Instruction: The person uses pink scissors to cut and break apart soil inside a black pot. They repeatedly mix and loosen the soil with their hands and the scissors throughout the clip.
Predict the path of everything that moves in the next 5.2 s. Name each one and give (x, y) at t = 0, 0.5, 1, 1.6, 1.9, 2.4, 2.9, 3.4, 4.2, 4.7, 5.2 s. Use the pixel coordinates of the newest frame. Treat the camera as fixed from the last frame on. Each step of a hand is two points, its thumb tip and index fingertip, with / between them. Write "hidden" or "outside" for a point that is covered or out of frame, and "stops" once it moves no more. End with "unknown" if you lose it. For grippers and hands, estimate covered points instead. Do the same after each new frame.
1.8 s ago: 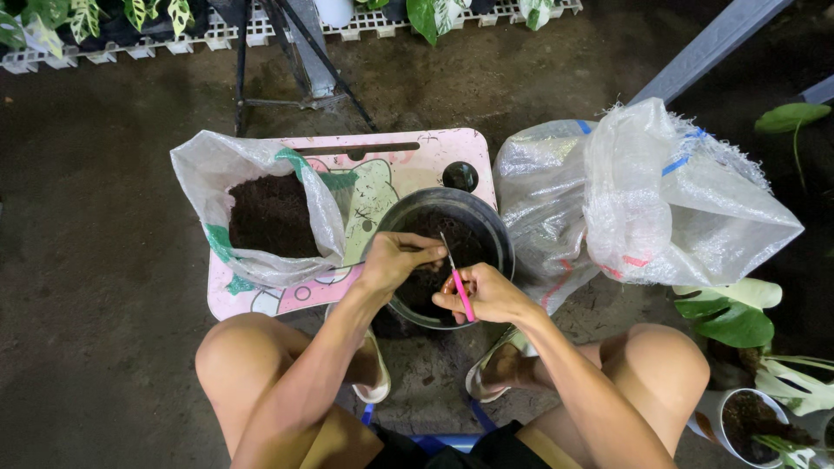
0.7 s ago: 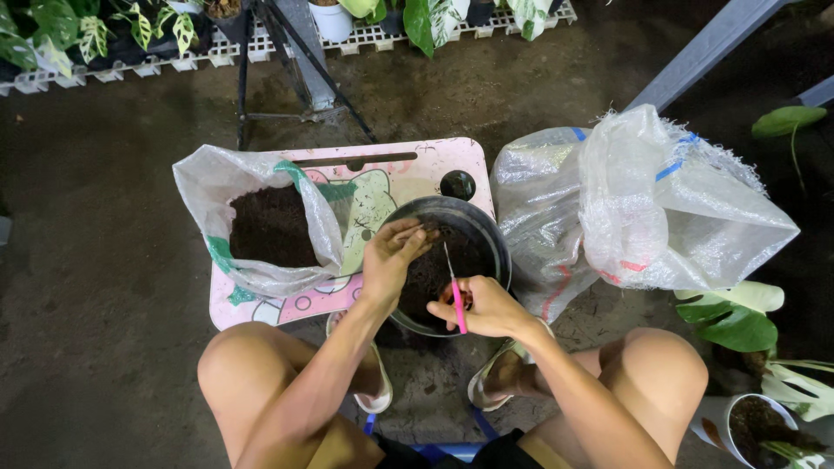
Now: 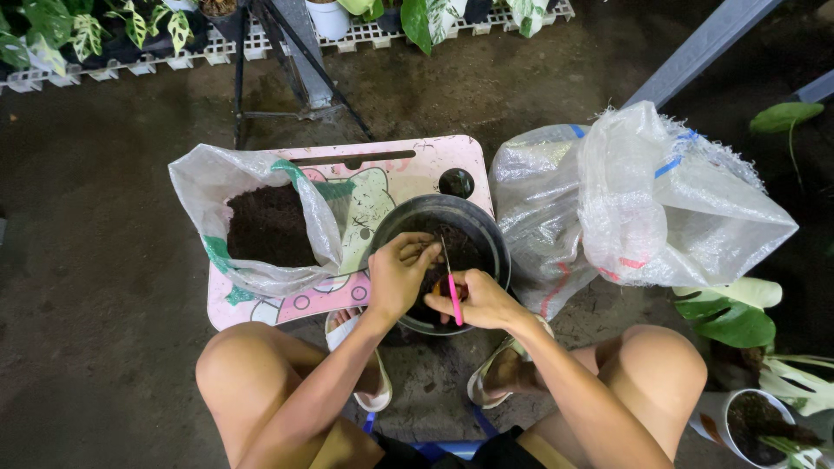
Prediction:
pink and orange scissors: (452, 281) (445, 284) (464, 284) (457, 285) (451, 278) (455, 284) (455, 281) (411, 286) outside outside outside
left hand: (434, 246)/(429, 237) (425, 249)/(422, 246) (414, 233)/(426, 231) (438, 246)/(437, 238) (437, 246)/(433, 238) (429, 267)/(429, 250) (454, 261)/(457, 268) (415, 259)/(415, 266) outside outside outside
right hand: (429, 302)/(438, 304) (424, 297)/(449, 312) (441, 303)/(450, 306) (433, 305)/(449, 306) (430, 297)/(448, 310) (445, 312)/(466, 276) (444, 321)/(460, 286) outside outside outside outside

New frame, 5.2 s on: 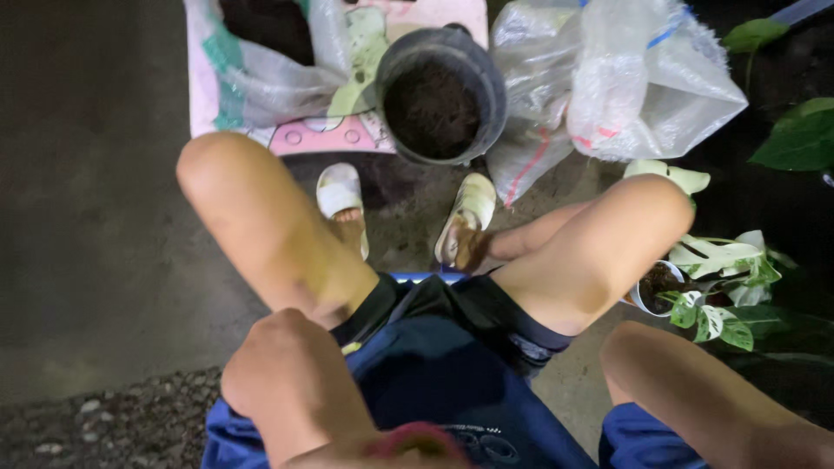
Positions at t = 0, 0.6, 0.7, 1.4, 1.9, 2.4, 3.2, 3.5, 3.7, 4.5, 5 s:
pink and orange scissors: (417, 443) (460, 396) (464, 390) (371, 318) (475, 106) (516, 90) (581, 87) (557, 90) (545, 108) (551, 112) (541, 119)
left hand: outside outside/(550, 458) outside/(557, 448) (419, 318)/(459, 266) (494, 42)/(506, 50) (526, 46)/(536, 63) (483, 72)/(466, 51) (474, 95)/(461, 84) (486, 85)/(476, 69) (491, 82)/(495, 63) (489, 68)/(482, 59)
right hand: (539, 276)/(547, 256) (520, 275)/(522, 253) (520, 276)/(522, 254) (536, 267)/(536, 241) (469, 150)/(469, 135) (509, 121)/(504, 97) (571, 117)/(579, 65) (550, 116)/(557, 74) (530, 128)/(538, 90) (534, 135)/(535, 114) (522, 142)/(526, 123)

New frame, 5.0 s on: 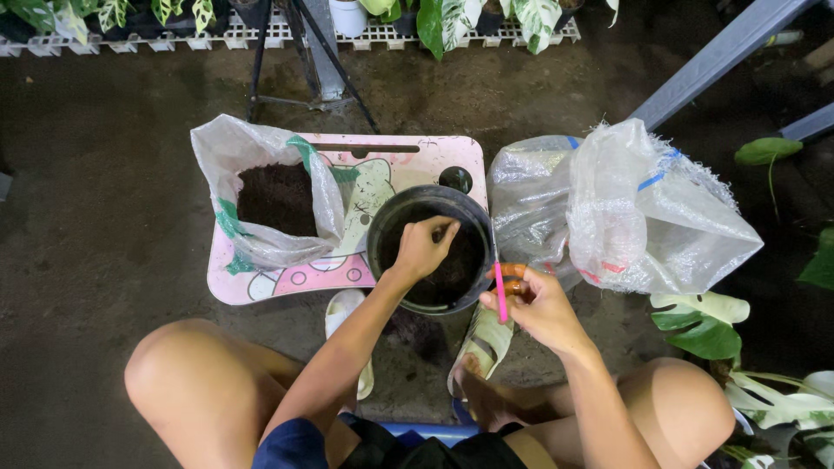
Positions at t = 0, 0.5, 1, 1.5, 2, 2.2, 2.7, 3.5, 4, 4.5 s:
pink and orange scissors: (500, 278) (495, 253) (453, 246) (466, 229) (475, 269) (475, 268) (461, 269) (457, 270) stops
left hand: (457, 225)/(451, 216) (434, 202)/(447, 204) (429, 204)/(448, 202) (450, 218)/(459, 231) (429, 228)/(435, 233) (438, 229)/(439, 229) (417, 217)/(424, 222) (441, 239)/(431, 231) (435, 249)/(430, 246) (428, 252)/(423, 250)
right hand: (484, 300)/(489, 279) (479, 270)/(487, 242) (435, 260)/(449, 233) (451, 240)/(468, 219) (456, 289)/(465, 267) (455, 287)/(466, 263) (447, 288)/(452, 279) (438, 287)/(451, 281) (435, 285)/(446, 281) (432, 285)/(451, 293)

